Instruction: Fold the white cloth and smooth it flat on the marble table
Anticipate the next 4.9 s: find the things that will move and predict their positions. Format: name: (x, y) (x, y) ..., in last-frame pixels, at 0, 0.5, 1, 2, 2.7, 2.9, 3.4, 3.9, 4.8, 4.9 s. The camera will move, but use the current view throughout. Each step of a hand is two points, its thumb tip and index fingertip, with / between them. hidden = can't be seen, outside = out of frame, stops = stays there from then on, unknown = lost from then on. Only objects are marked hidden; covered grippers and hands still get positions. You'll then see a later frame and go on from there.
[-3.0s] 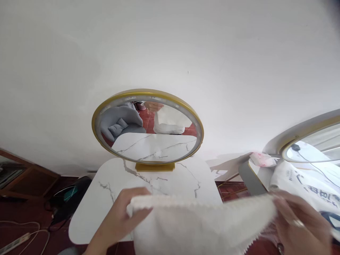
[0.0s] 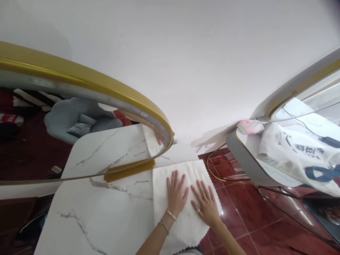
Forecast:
white cloth: (184, 202) (180, 170) (186, 201) (172, 199) (135, 215) (121, 214) (99, 211) (91, 210) (83, 240) (89, 223)
left hand: (184, 187)/(185, 175) (179, 151)/(177, 143) (189, 219)/(185, 200) (162, 175)/(162, 167) (126, 189)/(118, 180) (112, 188)/(106, 179) (92, 181)/(95, 175) (81, 184)/(83, 175) (72, 214)/(72, 203) (78, 199)/(79, 189)

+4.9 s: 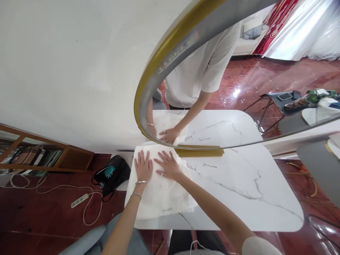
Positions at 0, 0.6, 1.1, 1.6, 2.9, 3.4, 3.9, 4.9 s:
white cloth: (159, 183) (170, 199) (189, 183) (225, 190) (237, 200) (258, 188) (245, 167) (248, 187)
left hand: (149, 160)/(148, 152) (163, 208)/(159, 194) (181, 174)/(180, 162) (219, 183)/(217, 169) (229, 203)/(229, 187) (248, 179)/(245, 165) (238, 154)/(231, 148) (245, 181)/(244, 170)
right hand: (155, 172)/(153, 160) (167, 212)/(160, 193) (187, 171)/(183, 160) (222, 174)/(222, 163) (242, 207)/(242, 193) (258, 177)/(263, 165) (243, 150)/(242, 141) (246, 180)/(244, 168)

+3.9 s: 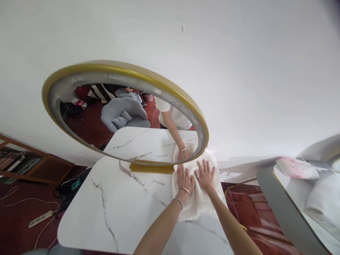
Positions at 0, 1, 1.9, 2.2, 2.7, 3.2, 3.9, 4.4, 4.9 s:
white cloth: (197, 188) (193, 210) (186, 240) (185, 241) (180, 248) (171, 241) (165, 194) (163, 127) (130, 114)
left hand: (191, 174)/(188, 167) (189, 202)/(191, 190) (171, 205)/(170, 205) unknown
right hand: (197, 170)/(198, 161) (194, 202)/(196, 189) (199, 204)/(197, 195) (179, 200)/(174, 191) (188, 205)/(191, 207) (224, 220)/(225, 219) (245, 170)/(248, 160) (191, 130)/(206, 116) (162, 94)/(158, 77)

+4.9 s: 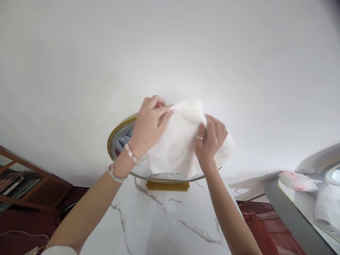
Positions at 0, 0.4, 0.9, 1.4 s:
white cloth: (183, 140) (169, 141) (197, 149) (192, 161)
left hand: (174, 112)/(174, 113) (159, 122)/(155, 107) (231, 146)/(224, 144) (203, 169)/(213, 172)
right hand: (205, 128)/(201, 117) (170, 116)/(173, 109) (236, 152)/(224, 157) (192, 175)/(196, 168)

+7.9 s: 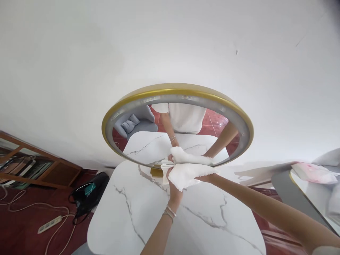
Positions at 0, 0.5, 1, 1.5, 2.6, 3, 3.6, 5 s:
white cloth: hidden (236, 121) (215, 175) (210, 194) (218, 203) (209, 207) (213, 209) outside

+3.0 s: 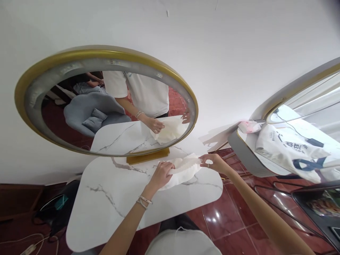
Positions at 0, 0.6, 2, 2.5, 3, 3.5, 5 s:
white cloth: (181, 172) (183, 172) (201, 197) (183, 181) (185, 171) (185, 165) (192, 161)
left hand: (167, 174)/(174, 172) (164, 173)/(162, 172) (151, 168)/(157, 172) (168, 163)/(167, 156) (175, 151)/(169, 145) (174, 145)/(172, 147) (190, 166)/(192, 157)
right hand: (201, 164)/(203, 166) (208, 158)/(210, 158) (238, 154)/(233, 153) (187, 164)/(184, 158) (184, 155)/(181, 148) (181, 145)/(180, 141) (196, 159)/(196, 149)

